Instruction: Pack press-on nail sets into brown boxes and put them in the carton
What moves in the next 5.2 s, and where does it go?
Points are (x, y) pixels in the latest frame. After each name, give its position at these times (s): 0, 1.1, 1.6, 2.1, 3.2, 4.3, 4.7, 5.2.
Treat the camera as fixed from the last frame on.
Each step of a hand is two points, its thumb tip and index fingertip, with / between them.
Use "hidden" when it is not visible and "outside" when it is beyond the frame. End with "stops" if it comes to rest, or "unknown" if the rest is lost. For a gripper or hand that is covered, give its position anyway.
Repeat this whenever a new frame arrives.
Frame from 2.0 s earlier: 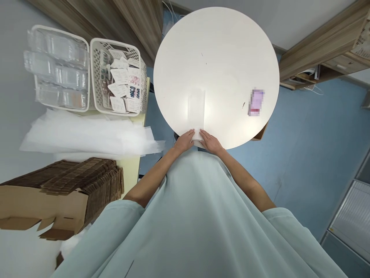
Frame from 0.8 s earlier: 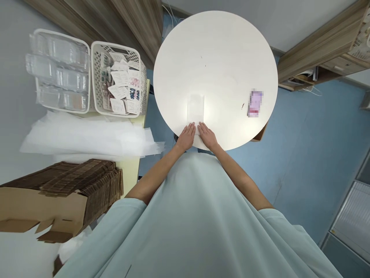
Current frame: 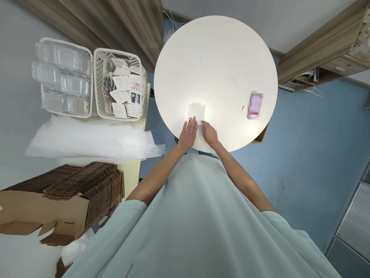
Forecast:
white foam wrap packet: (197, 115) (197, 126) (199, 122) (197, 122) (173, 126) stops
left hand: (195, 135)/(197, 120) (191, 147)/(196, 135) (193, 134)/(199, 121) (194, 134)/(200, 120) (166, 137)/(173, 125) (102, 207)/(97, 197) (80, 219)/(83, 211) (77, 218)/(86, 208)
right hand: (202, 125)/(201, 121) (201, 138)/(198, 133) (202, 125)/(202, 124) (204, 124)/(202, 121) (178, 135)/(179, 135) (147, 176)/(149, 172) (106, 212)/(110, 205) (93, 220)/(86, 209)

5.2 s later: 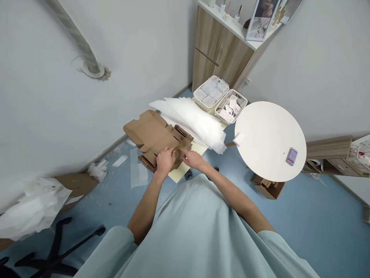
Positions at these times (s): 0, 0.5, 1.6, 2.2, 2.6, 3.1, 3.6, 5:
small brown folding cardboard box: (153, 137) (154, 128) (276, 144) (261, 149) stops
left hand: (173, 151)/(175, 151) (163, 146)/(169, 137) (266, 153)/(271, 156) (246, 152)/(251, 151) (247, 151)/(249, 153) (246, 151)/(248, 148) (249, 149)/(250, 147) (250, 149)/(248, 149)
right hand: (182, 158)/(179, 150) (185, 155)/(181, 150) (291, 157)/(286, 163) (273, 160)/(274, 160) (266, 152)/(267, 149) (257, 164)/(265, 149) (259, 162)/(265, 151) (261, 160)/(267, 151)

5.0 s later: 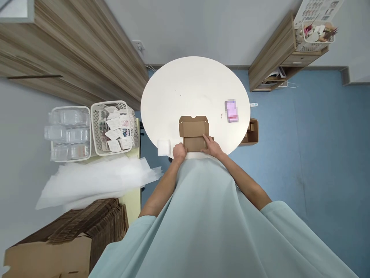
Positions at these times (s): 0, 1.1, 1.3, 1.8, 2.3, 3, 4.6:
white foam wrap packet: (164, 148) (164, 148) (164, 148) (164, 147) (164, 147) (181, 149) (196, 144)
left hand: (184, 148)/(184, 148) (185, 150)/(186, 149) (185, 150)/(185, 149) (173, 146)/(170, 145) (166, 148)/(161, 148) (179, 150)/(175, 152) (192, 146)/(193, 143)
right hand: (203, 150)/(203, 135) (206, 143)/(207, 146) (208, 143)/(208, 146) (208, 143)/(210, 146) (210, 145)/(210, 147) (196, 147)/(197, 146) unknown

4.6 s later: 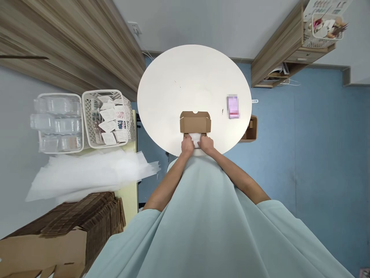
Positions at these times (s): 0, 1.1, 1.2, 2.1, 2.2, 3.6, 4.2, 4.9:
small brown folding cardboard box: (195, 130) (194, 130) (195, 128) (195, 135) (196, 135) (198, 138) (198, 143) (198, 142)
left hand: (191, 142)/(191, 139) (184, 126)/(177, 114) (183, 126)/(177, 113) (186, 147)/(187, 140) (187, 147)/(187, 141) (187, 145)/(188, 143) (188, 143)/(187, 138) (188, 141)/(187, 139)

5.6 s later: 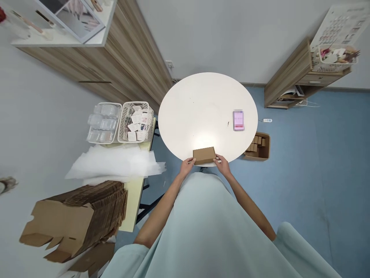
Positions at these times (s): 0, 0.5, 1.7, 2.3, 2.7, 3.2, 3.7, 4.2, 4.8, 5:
small brown folding cardboard box: (204, 155) (219, 168) (299, 154) (284, 141) (272, 144) (260, 144) stops
left hand: (197, 158)/(196, 159) (210, 172)/(209, 168) (284, 157)/(281, 154) (281, 148)/(280, 147) (269, 145)/(269, 144) (261, 142)/(261, 141) (265, 141)/(265, 140) (297, 139)/(294, 140) (306, 140)/(296, 143) (293, 146)/(284, 147)
right hand: (214, 158)/(214, 154) (231, 173)/(229, 167) (311, 159)/(307, 161) (283, 148)/(285, 148) (269, 149)/(271, 148) (258, 148)/(261, 148) (263, 148)/(263, 147) (299, 144)/(296, 146) (315, 138)/(305, 139) (312, 143)/(302, 143)

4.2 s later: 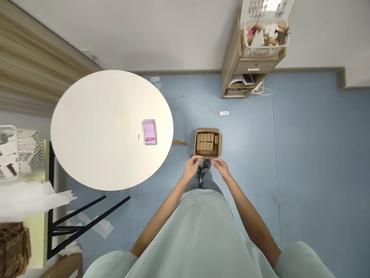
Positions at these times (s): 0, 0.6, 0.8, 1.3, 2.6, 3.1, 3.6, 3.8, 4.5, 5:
left hand: (202, 159)/(202, 158) (167, 182)/(172, 178) (142, 197)/(150, 189) (39, 258)/(58, 242) outside outside outside outside outside outside
right hand: (212, 160)/(214, 160) (194, 170)/(195, 166) (177, 183)/(179, 178) (81, 235)/(95, 221) outside outside outside outside outside outside

